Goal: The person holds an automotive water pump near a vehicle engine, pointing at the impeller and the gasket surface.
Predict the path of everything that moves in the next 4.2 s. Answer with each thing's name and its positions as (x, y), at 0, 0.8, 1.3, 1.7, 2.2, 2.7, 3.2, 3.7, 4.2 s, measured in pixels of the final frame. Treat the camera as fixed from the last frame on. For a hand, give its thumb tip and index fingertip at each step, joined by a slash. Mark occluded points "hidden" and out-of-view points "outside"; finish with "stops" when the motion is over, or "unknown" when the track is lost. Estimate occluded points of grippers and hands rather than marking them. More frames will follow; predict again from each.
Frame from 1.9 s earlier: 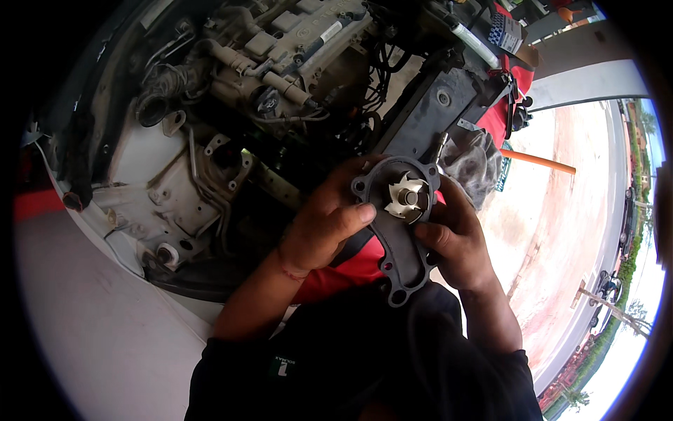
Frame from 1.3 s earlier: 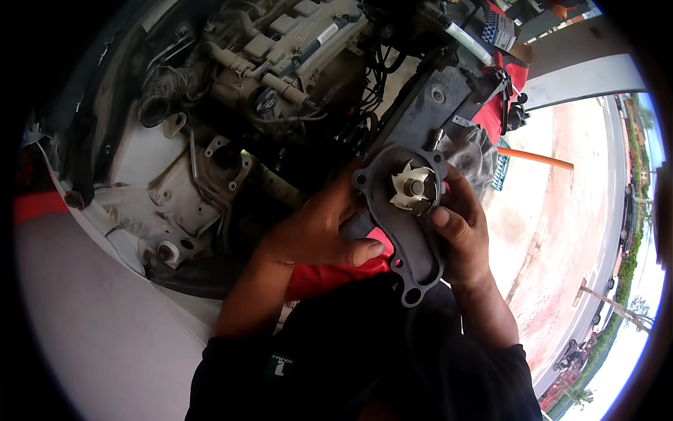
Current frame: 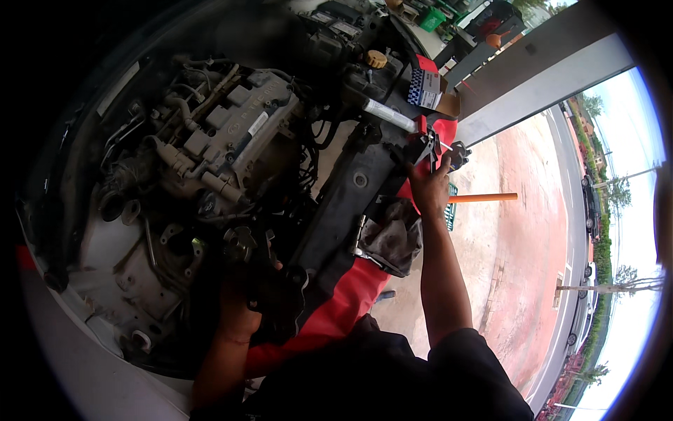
dark metal water pump with impeller: (261, 277) (256, 272) (263, 275) (252, 273) (273, 290) (283, 295) (285, 292) (282, 292) (282, 282)
left hand: (254, 266)/(261, 241) (258, 281)/(257, 248) (247, 276)/(252, 246) (242, 275)/(243, 241) (273, 308)/(263, 242) (276, 316)/(271, 247) (269, 311)/(272, 242) (278, 313)/(269, 242) (275, 310)/(261, 242)
right hand: (409, 166)/(451, 158) (404, 132)/(420, 104) (376, 118)/(369, 100) (381, 114)/(369, 88) (343, 292)/(292, 274) (342, 308)/(292, 296) (361, 328)/(310, 325) (351, 329)/(299, 320) (366, 337)/(319, 326)

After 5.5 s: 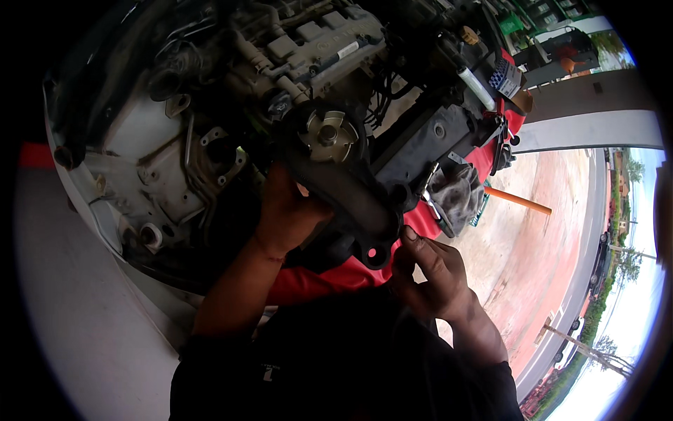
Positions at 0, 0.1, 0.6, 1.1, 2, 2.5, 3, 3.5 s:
dark metal water pump with impeller: (342, 176) (340, 176) (335, 177) (337, 178) (311, 168) (306, 170) (316, 160) (334, 187)
left hand: (331, 208)/(328, 141) (329, 206)/(325, 139) (339, 192)/(333, 141) (344, 198)/(332, 145) (311, 173)/(311, 155) (304, 184)/(291, 149) (327, 178)/(312, 132) (340, 200)/(344, 156)
right hand: (398, 267)/(400, 229) (394, 264)/(394, 226) (376, 289)/(396, 282) (372, 284)/(389, 278) (469, 96)/(468, 70) (462, 79)/(456, 72) (460, 108)/(459, 80) (439, 305)/(447, 267)

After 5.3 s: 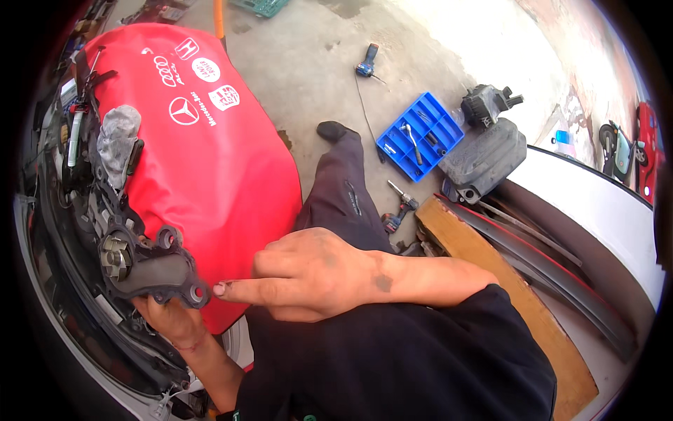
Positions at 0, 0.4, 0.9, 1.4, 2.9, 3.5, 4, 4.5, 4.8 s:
dark metal water pump with impeller: (147, 272) (148, 269) (133, 249) (110, 184) (144, 348) (152, 339) (170, 324) (182, 305) (188, 307)
left hand: (148, 278)/(133, 245) (145, 275)/(131, 236) (126, 260)/(120, 218) (123, 194)/(103, 161) (153, 345)/(130, 345) (160, 339)/(137, 335) (179, 325)/(157, 321) (184, 306)/(174, 304) (186, 311)/(184, 304)
right hand: (272, 297)/(223, 287) (284, 286)/(240, 269) (265, 262)/(217, 233) (236, 164)/(189, 113) (202, 330)/(162, 354) (201, 324)/(167, 344) (119, 198)/(91, 178) (97, 89)/(91, 53) (115, 83)/(111, 42)

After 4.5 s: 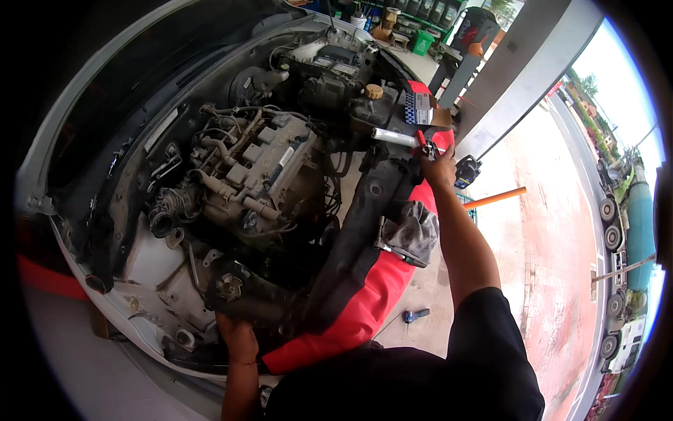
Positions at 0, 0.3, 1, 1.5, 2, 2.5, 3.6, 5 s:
dark metal water pump with impeller: (244, 302) (240, 307) (246, 306) (247, 307) (279, 313) (325, 368) (325, 361) (337, 362)
left hand: (249, 309)/(232, 284) (238, 308)/(230, 293) (250, 311)/(234, 291) (248, 309)/(242, 293) (285, 321)/(269, 282) (327, 377)/(320, 316) (328, 365)/(322, 323) (341, 373)/(330, 311)
right hand: (422, 157)/(452, 145) (416, 169)/(448, 156) (381, 148)/(377, 122) (379, 141)/(369, 126) (397, 291)/(351, 235) (389, 354)/(350, 320) (394, 369)/(352, 358) (397, 373)/(373, 379)

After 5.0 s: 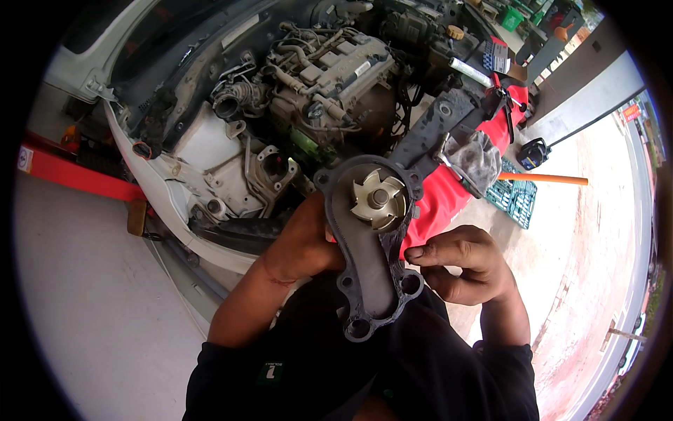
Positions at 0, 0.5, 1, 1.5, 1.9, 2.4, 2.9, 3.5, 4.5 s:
dark metal water pump with impeller: (370, 238) (370, 238) (361, 232) (351, 222) (358, 228) (354, 221) (352, 218) (345, 217) (358, 222)
left hand: (370, 249)/(379, 178) (360, 250)/(377, 178) (359, 246)/(368, 178) (344, 229)/(351, 171) (358, 235)/(361, 166) (317, 200)/(353, 173) (334, 209)/(353, 175) (330, 213)/(343, 168) (355, 230)/(356, 169)
right hand: (431, 278)/(406, 261) (433, 286)/(410, 269) (441, 271)/(428, 263) (438, 272)/(438, 256) (425, 283)/(410, 254) (420, 295)/(432, 236) (417, 299)/(426, 232) (425, 267)/(433, 239) (426, 279)/(419, 260)

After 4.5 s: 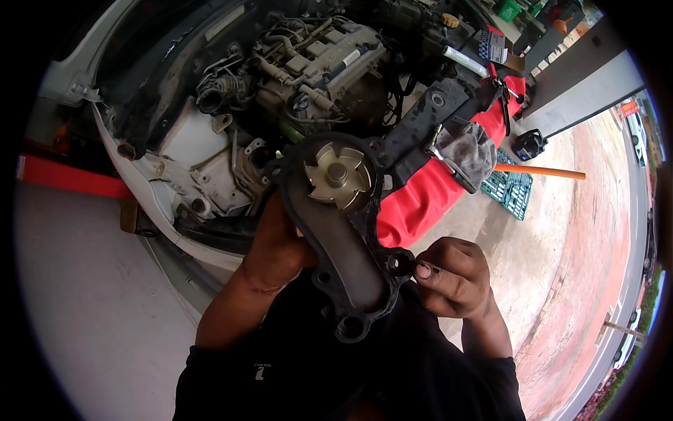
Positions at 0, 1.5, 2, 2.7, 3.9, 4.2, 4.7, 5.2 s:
dark metal water pump with impeller: (340, 225) (331, 219) (335, 218) (334, 216) (334, 216) (332, 218) (337, 220) (299, 195)
left hand: (336, 234)/(339, 166) (321, 237)/(324, 166) (313, 205)/(330, 170) (299, 206)/(332, 180) (327, 219)/(330, 170) (340, 235)/(331, 171) (322, 219)/(325, 171) (287, 185)/(298, 169)
right hand: (414, 283)/(405, 267) (429, 317)/(423, 230) (394, 300)/(409, 235) (379, 268)/(422, 225) (404, 254)/(403, 228) (402, 260)/(396, 245) (418, 266)/(436, 231) (462, 110)/(464, 79)

